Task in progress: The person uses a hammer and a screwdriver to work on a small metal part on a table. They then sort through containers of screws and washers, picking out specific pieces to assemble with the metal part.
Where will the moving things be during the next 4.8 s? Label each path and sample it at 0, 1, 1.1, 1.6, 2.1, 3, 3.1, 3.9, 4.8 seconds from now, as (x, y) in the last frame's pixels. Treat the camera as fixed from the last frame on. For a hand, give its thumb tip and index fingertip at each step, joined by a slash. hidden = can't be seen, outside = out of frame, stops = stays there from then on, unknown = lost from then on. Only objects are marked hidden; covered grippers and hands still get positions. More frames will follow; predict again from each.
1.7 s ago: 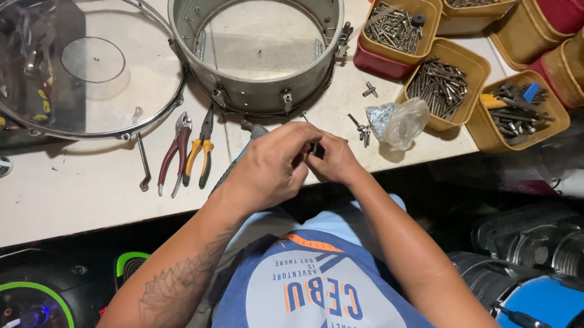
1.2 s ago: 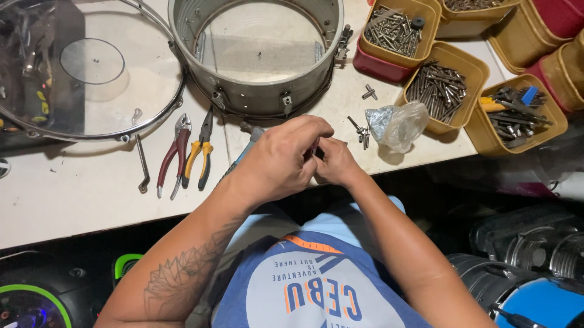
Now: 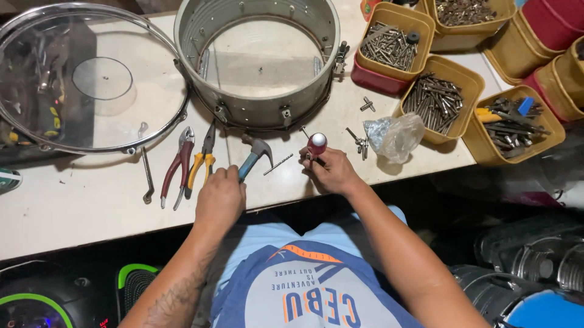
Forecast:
blue-handled claw hammer: (245, 169) (237, 142) (226, 135) (262, 154) (244, 169) stops
red-handled screwdriver: (317, 146) (319, 148) (320, 145) (329, 149) (324, 145) (233, 204) (233, 204) (233, 204) (317, 209)
rectangular metal drum lug: (308, 158) (308, 159) (308, 156) (310, 157) (307, 158) (359, 187) (360, 198) (400, 252) (357, 220)
thin drill bit: (278, 164) (278, 164) (278, 164) (278, 164) (278, 164) (311, 192) (313, 192) (327, 150) (320, 145)
left hand: (242, 187)/(233, 172) (231, 167)/(230, 135) (218, 164)/(218, 129) (259, 172)/(257, 147) (239, 189)/(237, 169) (294, 196)/(297, 189) (294, 193)/(302, 190) (315, 154)/(314, 155) (318, 217)/(330, 196)
right hand: (305, 161)/(304, 159) (309, 162)/(303, 156) (309, 161)/(303, 156) (306, 161)/(302, 157) (306, 161)/(303, 159) (362, 200)/(354, 166) (363, 214)/(354, 175) (390, 271)/(404, 222) (346, 230)/(370, 218)

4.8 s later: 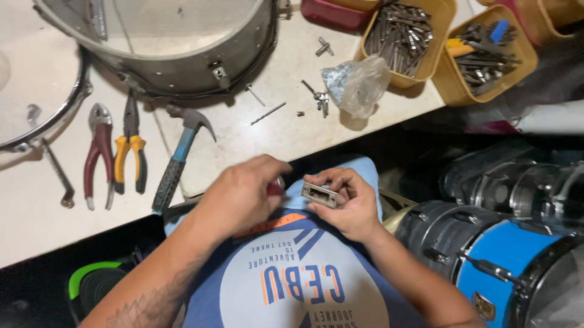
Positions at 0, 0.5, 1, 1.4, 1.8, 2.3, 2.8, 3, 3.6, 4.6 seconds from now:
blue-handled claw hammer: (182, 151) (182, 151) (182, 151) (182, 151) (182, 151) (182, 151) (182, 151) (182, 151) hidden (162, 250)
red-handled screwdriver: (276, 187) (270, 215) (269, 207) (258, 167) (234, 173) (256, 160) (257, 151) (261, 155) (283, 132) hidden
rectangular metal drum lug: (321, 194) (306, 214) (302, 201) (281, 154) hidden hidden hidden hidden hidden hidden
left hand: (276, 198)/(288, 172) (286, 219)/(292, 203) (278, 212)/(286, 191) (270, 172)/(267, 153) (253, 188)/(242, 137) (265, 168)/(271, 136) (264, 156)/(268, 125) (267, 159)/(274, 130) (254, 149)/(231, 94) outside/(76, 250)
right hand: (310, 206)/(335, 190) (295, 229)/(322, 209) (294, 215)/(312, 192) (278, 159)/(278, 136) (271, 145)/(267, 119) (270, 154)/(269, 129) (276, 149)/(274, 142) (271, 152)/(280, 147) (273, 138)/(262, 136) (277, 145)/(270, 133)

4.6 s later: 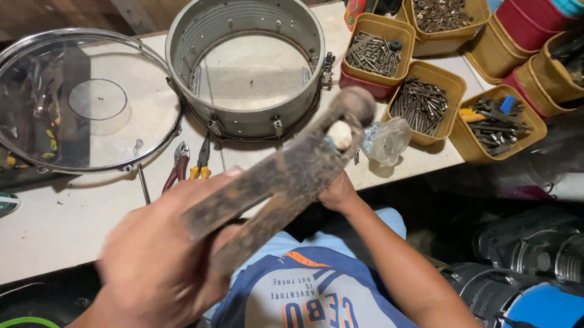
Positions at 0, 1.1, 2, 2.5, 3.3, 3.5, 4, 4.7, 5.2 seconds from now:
blue-handled claw hammer: (269, 196) (285, 179) (279, 153) stops
red-handled screwdriver: hidden (319, 166) (286, 164) (219, 165) (244, 168) (244, 169) (248, 177) (270, 209) (256, 197)
rectangular metal drum lug: hidden hidden hidden (359, 218) (380, 228) (382, 230) (382, 236) (381, 240) (391, 235)
left hand: (231, 234)/(232, 185) (279, 202)/(275, 172) (305, 170)/(297, 150) (245, 155)/(232, 144) (265, 162)/(255, 156) (266, 163)/(256, 156) (268, 172)/(258, 161) (300, 221)/(293, 194) (278, 204)/(268, 180)
right hand: (314, 183)/(308, 173) (311, 177)/(310, 178) (311, 191)/(306, 178) (355, 232)/(361, 197) (366, 223)/(395, 232) (369, 225)/(397, 233) (363, 235)/(394, 237) (375, 257)/(385, 229) (403, 244)/(385, 223)

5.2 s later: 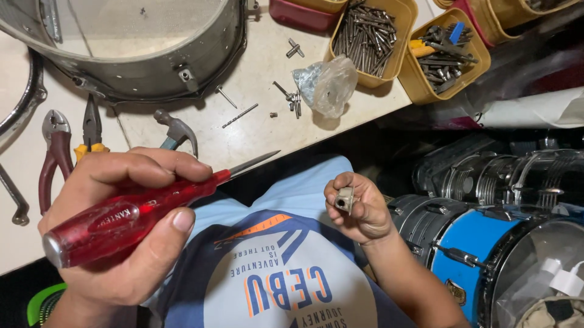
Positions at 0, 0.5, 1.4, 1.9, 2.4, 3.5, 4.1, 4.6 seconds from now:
blue-handled claw hammer: (170, 142) (170, 142) (170, 142) (170, 142) (170, 142) (170, 142) (170, 142) (147, 167)
red-handled screwdriver: (146, 210) (145, 209) (259, 159) (260, 157) (264, 146) (244, 153) (244, 155) (249, 142)
left hand: (185, 211)/(163, 178) (188, 210)/(166, 176) (279, 166)/(263, 148) (276, 163)/(262, 142) (271, 161)/(263, 134) (254, 166)/(247, 140) (226, 183)/(203, 118) (161, 173)/(152, 158)
right hand: (357, 211)/(338, 187) (359, 208)/(340, 185) (272, 161)/(285, 153) (266, 153)/(277, 154) (257, 154)/(267, 155) (254, 152)/(268, 153) (247, 149)/(246, 145) (250, 146)/(245, 141)

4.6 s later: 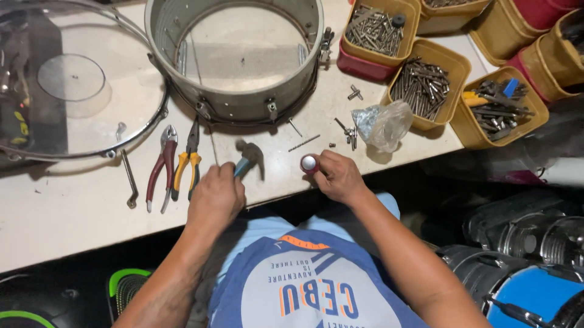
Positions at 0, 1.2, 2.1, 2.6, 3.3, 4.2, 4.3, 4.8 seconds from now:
blue-handled claw hammer: (239, 169) (226, 176) (243, 159) (241, 162) (235, 165) stops
red-handled screwdriver: (311, 164) (304, 165) (412, 133) (492, 182) (421, 170) (319, 199) (250, 198) (154, 188)
rectangular metal drum lug: hidden hidden (338, 180) (364, 193) (390, 199) (323, 183) (317, 181) (325, 169)
left hand: (237, 181)/(231, 169) (227, 203)/(227, 176) (236, 173)/(240, 156) (236, 170)/(239, 156) (297, 187)/(299, 170) (316, 201)/(321, 180) (281, 191)/(278, 173) (169, 188)/(160, 170)
right hand: (312, 167)/(309, 162) (316, 171)/(308, 159) (344, 166)/(338, 166) (361, 180)/(365, 177) (409, 183)/(384, 186) (311, 186)/(314, 173) (306, 188)/(309, 172) (326, 180)/(328, 162)

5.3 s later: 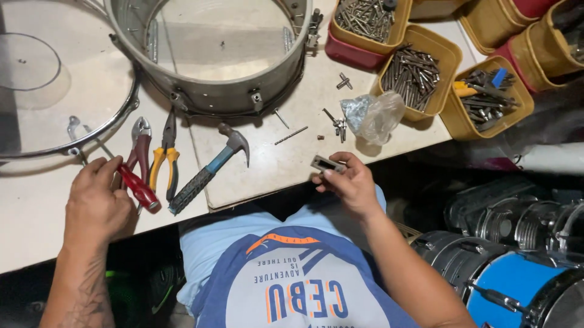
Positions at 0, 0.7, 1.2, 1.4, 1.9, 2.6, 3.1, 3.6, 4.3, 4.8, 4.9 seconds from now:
rectangular metal drum lug: (328, 166) (303, 160) (297, 151) (296, 152) (295, 153) (295, 154) (293, 153) stops
yellow tub of long bolts: (416, 75) (416, 75) (416, 75) (416, 75) (416, 75) (416, 75) (416, 75) (416, 75) (416, 75) (437, 51) (442, 45)
left hand: (116, 194)/(117, 157) (294, 169)/(295, 152) (293, 160)/(293, 141) (293, 160)/(292, 141) (293, 160)/(292, 141) (294, 160)/(294, 142) (300, 158)/(297, 138) (299, 159)/(297, 139) (368, 162)/(375, 106) (381, 159)/(381, 120) (355, 176)/(350, 136)
right hand: (326, 174)/(331, 162) (303, 171)/(308, 148) (335, 138)/(338, 129) (336, 138)/(339, 131) (333, 142)/(339, 138) (317, 143)/(316, 135) (325, 143)/(323, 132) (425, 133)/(419, 132) (400, 132)/(411, 116) (414, 77)/(406, 90) (414, 67)/(410, 77)

